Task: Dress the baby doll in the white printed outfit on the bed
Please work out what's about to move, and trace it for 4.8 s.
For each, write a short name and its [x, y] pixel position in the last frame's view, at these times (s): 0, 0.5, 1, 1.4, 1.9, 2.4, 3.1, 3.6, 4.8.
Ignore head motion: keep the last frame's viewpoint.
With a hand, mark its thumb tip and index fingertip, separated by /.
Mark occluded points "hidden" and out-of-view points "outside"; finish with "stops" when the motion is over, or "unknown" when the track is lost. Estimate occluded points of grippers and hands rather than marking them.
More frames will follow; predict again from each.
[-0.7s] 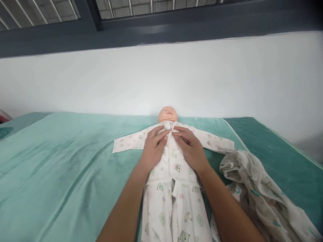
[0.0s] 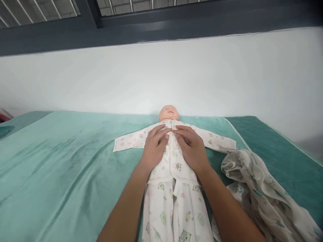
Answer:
left hand: [167, 136]/[173, 130] [167, 136]/[173, 130] [168, 137]/[170, 129] [168, 136]/[172, 129] [170, 139]/[174, 136] [173, 148]/[170, 150] [171, 145]/[175, 149] [175, 150]/[175, 147] [171, 146]/[166, 148]
right hand: [178, 135]/[171, 132] [177, 134]/[171, 139] [177, 135]/[171, 130] [177, 134]/[171, 132] [176, 135]/[172, 132] [180, 133]/[178, 142] [175, 138]/[175, 152] [173, 138]/[174, 146] [188, 131]/[191, 136]

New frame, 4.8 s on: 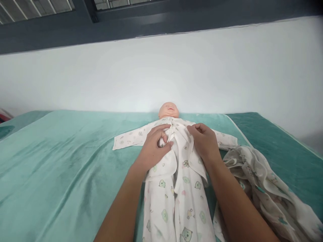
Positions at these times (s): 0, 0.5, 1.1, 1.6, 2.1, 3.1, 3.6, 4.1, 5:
white printed baby shirt: [178, 149] [185, 149] [192, 144] [196, 141] [199, 146] [200, 147] [202, 146] [202, 147] [199, 152]
white garment with teal print: [265, 192] [265, 192] [265, 192] [265, 192] [295, 191] [292, 191] [304, 200] [314, 208] [246, 168]
left hand: [170, 143]/[165, 145] [167, 137]/[165, 138] [154, 134]/[152, 135] [132, 150]/[130, 140] [126, 161]/[126, 149] [125, 160]/[126, 149] [126, 160]/[127, 150] [125, 159]/[127, 150] [148, 125]/[149, 126]
right hand: [188, 128]/[191, 133] [183, 130]/[187, 135] [195, 128]/[197, 133] [205, 156]/[206, 159] [253, 213]/[255, 211] [304, 189]/[281, 175] [276, 193]/[273, 172] [297, 203]/[293, 202] [187, 122]/[181, 121]

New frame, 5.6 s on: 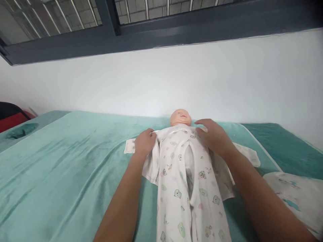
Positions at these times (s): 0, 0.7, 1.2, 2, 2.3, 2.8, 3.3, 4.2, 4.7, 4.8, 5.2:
baby doll: [184, 143] [184, 144] [193, 144] [188, 145] [191, 145] [191, 145] [185, 139] [175, 139] [172, 139] [173, 139] [178, 140]
white printed baby shirt: [152, 158] [152, 162] [157, 161] [158, 163] [158, 163] [217, 158] [221, 162] [213, 161] [216, 160] stops
left hand: [153, 134]/[154, 133] [152, 135]/[154, 134] [144, 139]/[147, 137] [153, 141]/[152, 137] [153, 142]/[153, 136] [194, 138]/[199, 135] [212, 146]/[213, 144] [199, 137]/[203, 134] [197, 137]/[201, 133] [200, 138]/[203, 134] [206, 142]/[208, 137]
right hand: [200, 129]/[195, 125] [159, 141]/[160, 141] [166, 133]/[166, 131] [177, 128]/[172, 128] [209, 144]/[204, 134] [221, 140]/[212, 134] [221, 139]/[216, 133] [228, 139]/[224, 139] [230, 138]/[223, 136] [231, 138]/[222, 136] unknown

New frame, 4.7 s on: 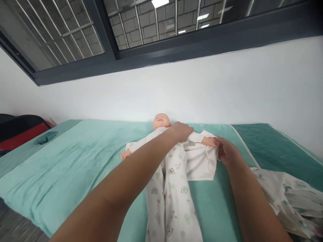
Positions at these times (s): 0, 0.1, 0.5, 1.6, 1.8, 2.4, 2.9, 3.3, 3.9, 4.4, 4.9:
baby doll: [164, 141] [165, 142] [170, 142] [172, 147] stops
white printed baby pants: [172, 194] [172, 194] [172, 194] [169, 192] [170, 193] [172, 205] [174, 219] [172, 219] [173, 216] [172, 215] [171, 225]
left hand: [183, 139]/[188, 136] [186, 140]/[190, 136] [192, 143]/[195, 139] [162, 146]/[159, 147] [162, 146]/[157, 148] [157, 148]/[154, 149] [152, 171]/[150, 176] [153, 170]/[152, 174] [156, 174]/[154, 165] [154, 173]/[155, 172] [159, 208]/[156, 201]

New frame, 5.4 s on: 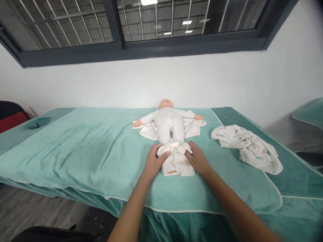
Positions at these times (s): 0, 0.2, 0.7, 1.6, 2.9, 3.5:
white printed baby pants: [176, 159] [176, 158] [176, 160] [175, 167] [184, 150] [162, 128]
left hand: [167, 153]/[163, 149] [176, 172]/[166, 153] [172, 170]/[168, 155] [154, 167]/[152, 162] [156, 113]/[141, 124] [173, 98]/[160, 79]
right hand: [183, 149]/[185, 150] [184, 149]/[185, 150] [182, 174]/[183, 166] [194, 146]/[196, 150] [216, 109]/[232, 110] [161, 82]/[171, 73]

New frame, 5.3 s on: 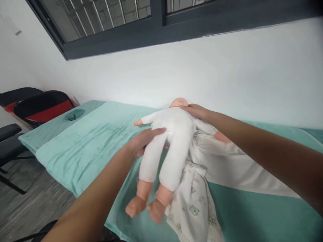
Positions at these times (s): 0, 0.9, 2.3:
baby doll: [174, 133] [144, 127] [144, 127]
white printed baby shirt: [220, 160] [220, 160] outside
left hand: [166, 130]/[169, 134] [131, 128]/[128, 127] unknown
right hand: [176, 106]/[181, 109] [184, 112]/[188, 121] unknown

